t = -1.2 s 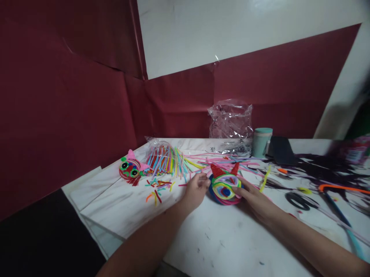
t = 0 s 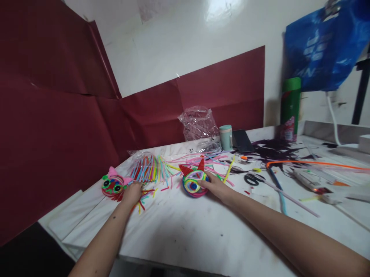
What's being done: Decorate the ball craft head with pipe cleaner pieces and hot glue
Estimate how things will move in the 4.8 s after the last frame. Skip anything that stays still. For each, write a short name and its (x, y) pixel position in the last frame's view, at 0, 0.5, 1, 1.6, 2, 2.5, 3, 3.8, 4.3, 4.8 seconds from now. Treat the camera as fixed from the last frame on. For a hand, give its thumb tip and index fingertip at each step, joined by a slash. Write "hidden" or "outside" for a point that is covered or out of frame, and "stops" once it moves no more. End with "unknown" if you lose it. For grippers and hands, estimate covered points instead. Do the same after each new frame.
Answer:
lilac pipe cleaner: hidden hidden (154, 188) (219, 218) (233, 215) (238, 216) (240, 216) (249, 215) (252, 216) (253, 215)
left hand: (141, 188)/(143, 190) (135, 178)/(137, 174) (130, 175)/(128, 180) (185, 181)/(182, 183) (194, 175)/(192, 169) (193, 178)/(191, 169) stops

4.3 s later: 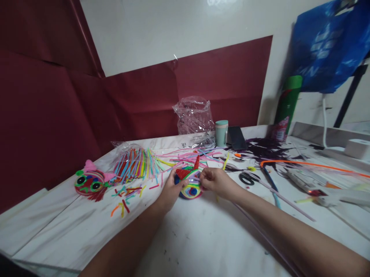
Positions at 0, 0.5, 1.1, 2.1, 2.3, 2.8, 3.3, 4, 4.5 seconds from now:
left hand: (188, 179)/(184, 168) (187, 178)/(185, 167) (189, 181)/(184, 167) (188, 182)/(184, 167) (189, 182)/(184, 167) (192, 186)/(183, 167) stops
right hand: (203, 182)/(202, 184) (202, 178)/(198, 182) (202, 177)/(201, 180) (200, 179)/(203, 181) (199, 178)/(204, 180) (197, 174)/(205, 177) stops

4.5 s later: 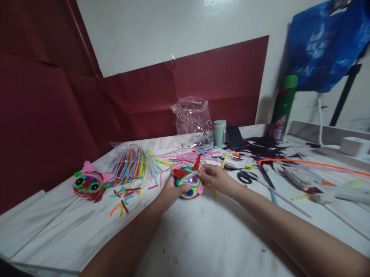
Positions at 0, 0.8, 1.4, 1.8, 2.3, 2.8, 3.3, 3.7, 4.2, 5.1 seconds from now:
multicolored ball craft head with red ears: (188, 182) (187, 181) (187, 181) (187, 180) (186, 179) (188, 176) (187, 175) (188, 175) (185, 173) (186, 176)
left hand: (191, 186)/(184, 168) (185, 182)/(181, 168) (186, 185)/(181, 166) (186, 182)/(181, 167) (187, 181)/(180, 167) (178, 170)/(178, 166) (188, 183)/(178, 167) (189, 186)/(178, 166) (189, 185)/(176, 163) (192, 189)/(179, 166)
right hand: (194, 174)/(203, 177) (203, 166)/(210, 169) (195, 181)/(191, 169) (195, 184)/(193, 171) (194, 186)/(193, 171) (194, 174)/(199, 172) (195, 177)/(194, 168) (196, 175)/(195, 169) (194, 178)/(197, 167) (195, 181)/(194, 170)

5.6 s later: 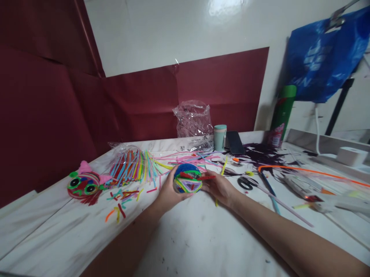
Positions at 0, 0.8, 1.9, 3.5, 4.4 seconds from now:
multicolored ball craft head with red ears: (187, 179) (186, 182) (170, 174) (178, 178) (157, 165)
lilac pipe cleaner: hidden hidden hidden (224, 206) (204, 191)
yellow pipe cleaner: (223, 170) (223, 170) (220, 182) hidden (209, 183)
left hand: (193, 195)/(179, 166) (187, 184)/(179, 168) (174, 172)/(163, 162) (184, 183)/(171, 167) (155, 163)/(150, 161)
right hand: (204, 171)/(203, 174) (205, 170)/(200, 177) (224, 158)/(231, 163) (208, 179)/(209, 181) (218, 201)/(222, 202)

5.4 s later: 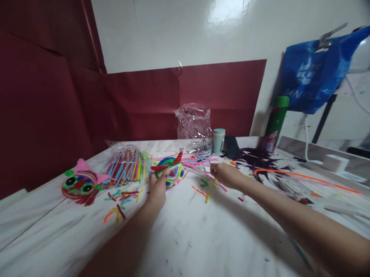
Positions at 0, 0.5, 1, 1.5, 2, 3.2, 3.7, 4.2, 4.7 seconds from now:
multicolored ball craft head with red ears: (170, 172) (170, 170) (175, 173) (181, 176) (193, 184) (188, 185) stops
yellow pipe cleaner: (212, 189) (212, 189) (214, 184) (219, 176) (206, 179) (223, 182) (208, 178) (208, 175) (207, 175)
right hand: (214, 173)/(212, 176) (200, 158)/(196, 157) (215, 186)/(211, 191) (217, 178)/(215, 182) (205, 184)/(206, 189) (200, 190)/(200, 193) (203, 183)/(205, 186) (198, 183)/(202, 182) (196, 183)/(200, 183)

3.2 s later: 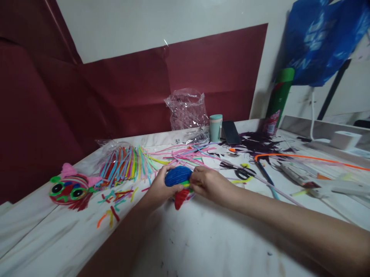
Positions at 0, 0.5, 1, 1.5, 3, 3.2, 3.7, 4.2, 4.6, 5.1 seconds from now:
yellow pipe cleaner: (214, 182) (195, 179) (193, 174) (192, 174) (193, 182) (193, 182) (191, 187) (192, 175) (193, 178) (193, 180)
left hand: (184, 186)/(176, 169) (179, 182)/(174, 169) (174, 178)/(171, 168) (172, 175)/(171, 165) (172, 183)/(173, 170) (173, 184)/(173, 171) (179, 185)/(177, 171) (166, 170)/(168, 166) (177, 179)/(181, 179) (174, 176)/(176, 183)
right hand: (194, 185)/(194, 189) (197, 178)/(200, 180) (192, 178)/(197, 177) (190, 178)/(195, 177) (192, 185)/(197, 185) (196, 183)/(199, 183) (194, 188)/(195, 191) (192, 180)/(199, 181) (195, 181)/(200, 184) (193, 184)/(192, 186)

